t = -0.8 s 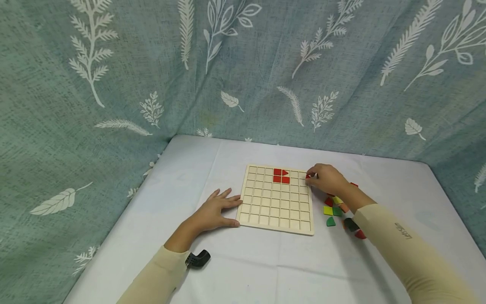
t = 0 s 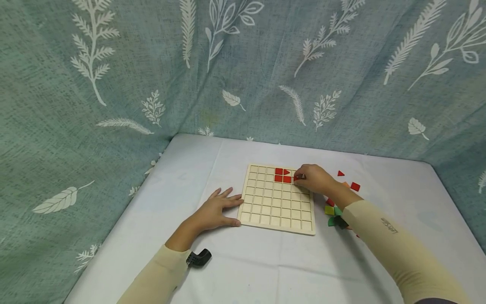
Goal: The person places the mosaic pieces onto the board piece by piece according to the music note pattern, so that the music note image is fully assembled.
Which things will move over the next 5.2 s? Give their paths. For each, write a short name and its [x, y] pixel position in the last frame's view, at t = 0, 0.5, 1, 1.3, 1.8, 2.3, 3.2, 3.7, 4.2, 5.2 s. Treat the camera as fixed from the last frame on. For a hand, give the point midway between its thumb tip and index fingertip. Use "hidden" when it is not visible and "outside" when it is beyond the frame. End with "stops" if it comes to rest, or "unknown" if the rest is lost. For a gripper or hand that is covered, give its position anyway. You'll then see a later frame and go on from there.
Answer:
red square tile: [355, 203] [355, 203] [355, 203] [355, 203] [355, 203] [355, 203] [355, 203] [355, 203] [355, 203] [341, 187]
right hand: [284, 180] [284, 180] [284, 181] [284, 181] [283, 181] [295, 172] [323, 173] [340, 181] [346, 197] [328, 189]

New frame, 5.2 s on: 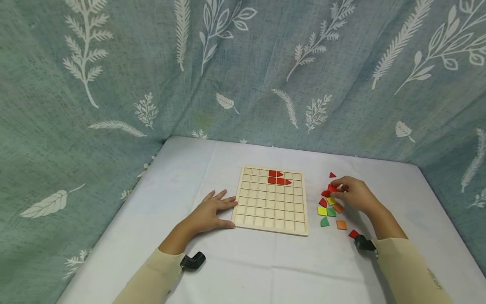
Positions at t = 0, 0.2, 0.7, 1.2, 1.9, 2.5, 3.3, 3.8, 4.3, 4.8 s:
red square tile: [333, 188] [323, 188] [303, 184] [290, 183] [281, 187] [272, 187] stops
right hand: [320, 190] [311, 189] [293, 185] [281, 184] [269, 187] [260, 187] [261, 188] [266, 187] [299, 185] [323, 186]

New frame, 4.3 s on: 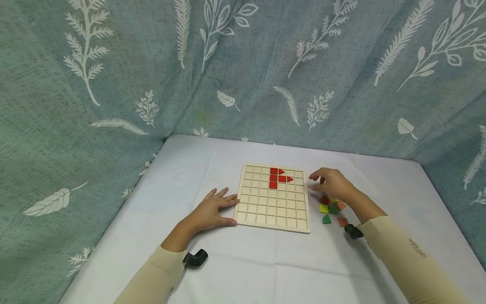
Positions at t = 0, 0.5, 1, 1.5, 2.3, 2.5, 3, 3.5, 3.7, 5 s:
red square tile: [348, 185] [348, 185] [348, 185] [348, 184] [347, 185] [348, 184] [342, 180] [325, 177] [312, 176] [283, 184]
right hand: [300, 183] [325, 184] [337, 184] [338, 184] [337, 184] [337, 186] [329, 182] [314, 178] [302, 178] [272, 185]

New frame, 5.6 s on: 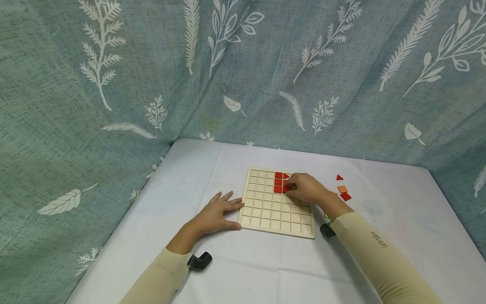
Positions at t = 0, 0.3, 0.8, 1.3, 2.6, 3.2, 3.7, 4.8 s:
red square tile: [345, 197] [345, 197] [345, 197] [345, 197] [346, 193] [346, 195] [347, 194] [311, 188]
right hand: [276, 190] [276, 190] [275, 190] [284, 190] [329, 197] [334, 198] [335, 195] [298, 188]

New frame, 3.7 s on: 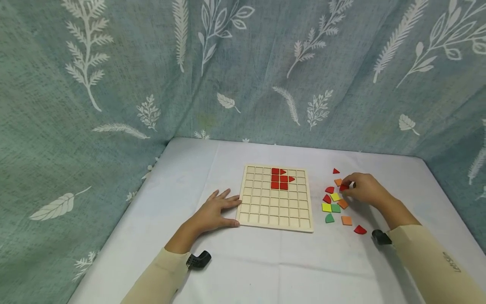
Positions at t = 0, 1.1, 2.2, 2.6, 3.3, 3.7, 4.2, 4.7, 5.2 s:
red square tile: [344, 187] [308, 183] [293, 186] stops
right hand: [332, 189] [295, 183] [281, 187] [282, 187] [280, 188] [295, 179] [319, 172] [327, 169] [325, 172]

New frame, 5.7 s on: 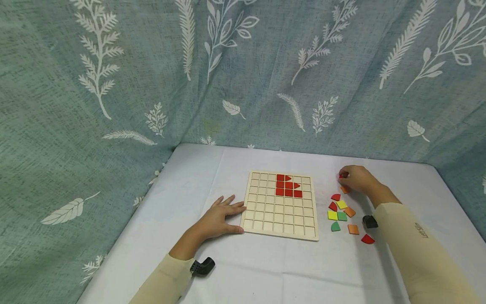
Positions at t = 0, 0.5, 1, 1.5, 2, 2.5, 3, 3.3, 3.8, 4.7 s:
red triangle tile: [341, 177] [329, 181] [317, 188] [308, 192] stops
right hand: [329, 178] [316, 183] [305, 189] [295, 194] [293, 195] [296, 194] [293, 189] [289, 187] [287, 187] [279, 179]

